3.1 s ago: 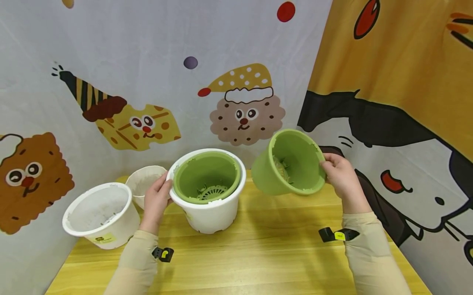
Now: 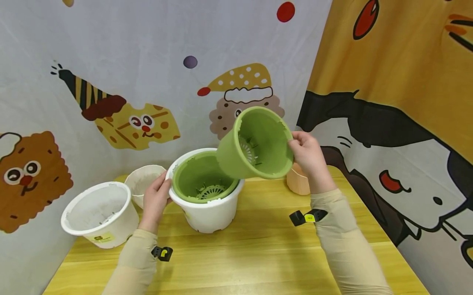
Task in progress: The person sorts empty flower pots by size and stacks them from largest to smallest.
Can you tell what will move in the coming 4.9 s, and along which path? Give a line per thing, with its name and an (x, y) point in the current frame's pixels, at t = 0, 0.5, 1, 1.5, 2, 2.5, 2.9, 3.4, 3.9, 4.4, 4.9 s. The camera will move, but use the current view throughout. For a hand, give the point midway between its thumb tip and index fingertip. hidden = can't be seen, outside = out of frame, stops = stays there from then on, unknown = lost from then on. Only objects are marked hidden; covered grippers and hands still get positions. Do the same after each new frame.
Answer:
smaller green flower pot: (258, 145) (248, 147) (243, 147) (235, 147) (226, 150) (221, 153) (217, 158) (214, 162) (212, 165) (209, 166) (206, 168)
right hand: (289, 138) (280, 142) (275, 141) (266, 139) (257, 138) (250, 140) (245, 144) (241, 148) (239, 151) (236, 153) (232, 157)

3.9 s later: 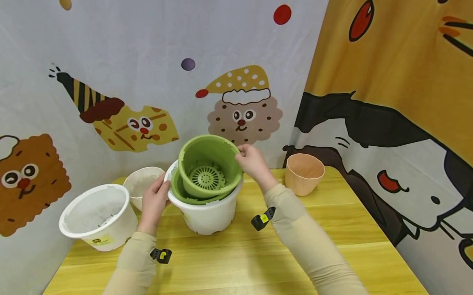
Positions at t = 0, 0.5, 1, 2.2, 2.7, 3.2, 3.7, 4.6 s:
smaller green flower pot: (211, 166) (207, 168) (205, 170) (202, 175) (200, 177) (204, 177) stops
right hand: (237, 153) (234, 154) (230, 158) (227, 160) (227, 158) (229, 156) (239, 158) (244, 168)

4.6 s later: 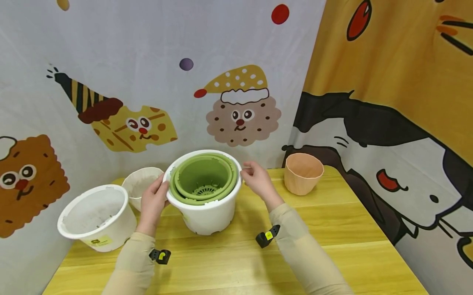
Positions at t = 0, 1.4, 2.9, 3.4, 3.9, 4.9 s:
left hand: (167, 177) (167, 176) (166, 181) (165, 188) (161, 195) (118, 202)

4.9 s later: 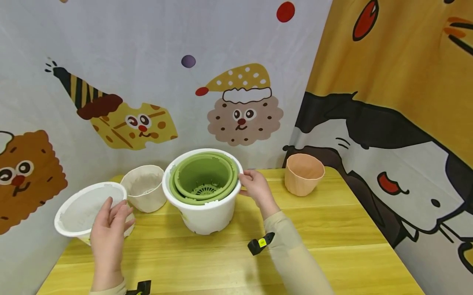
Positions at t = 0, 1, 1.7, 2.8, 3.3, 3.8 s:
left hand: (117, 201) (49, 214) (49, 221) (55, 223) unknown

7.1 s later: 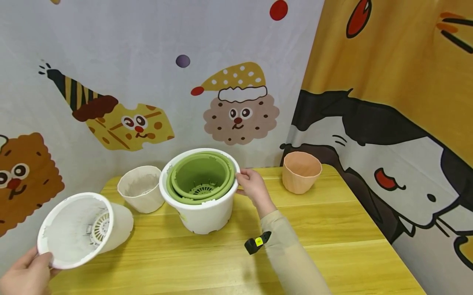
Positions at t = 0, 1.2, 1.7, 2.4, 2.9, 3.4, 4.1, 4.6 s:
medium white flower pot: hidden hidden hidden (96, 172) (116, 166) (138, 157) (163, 153) (172, 154)

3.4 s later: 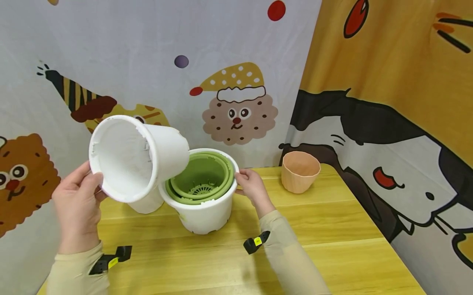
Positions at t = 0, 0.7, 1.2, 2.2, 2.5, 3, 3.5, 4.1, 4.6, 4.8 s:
medium white flower pot: (137, 157) (162, 154) (171, 154) (181, 158) (185, 159) (189, 161) (192, 162) stops
left hand: (99, 163) (126, 154) (136, 153) (149, 150) (154, 151) (160, 152) (164, 152) (165, 150) stops

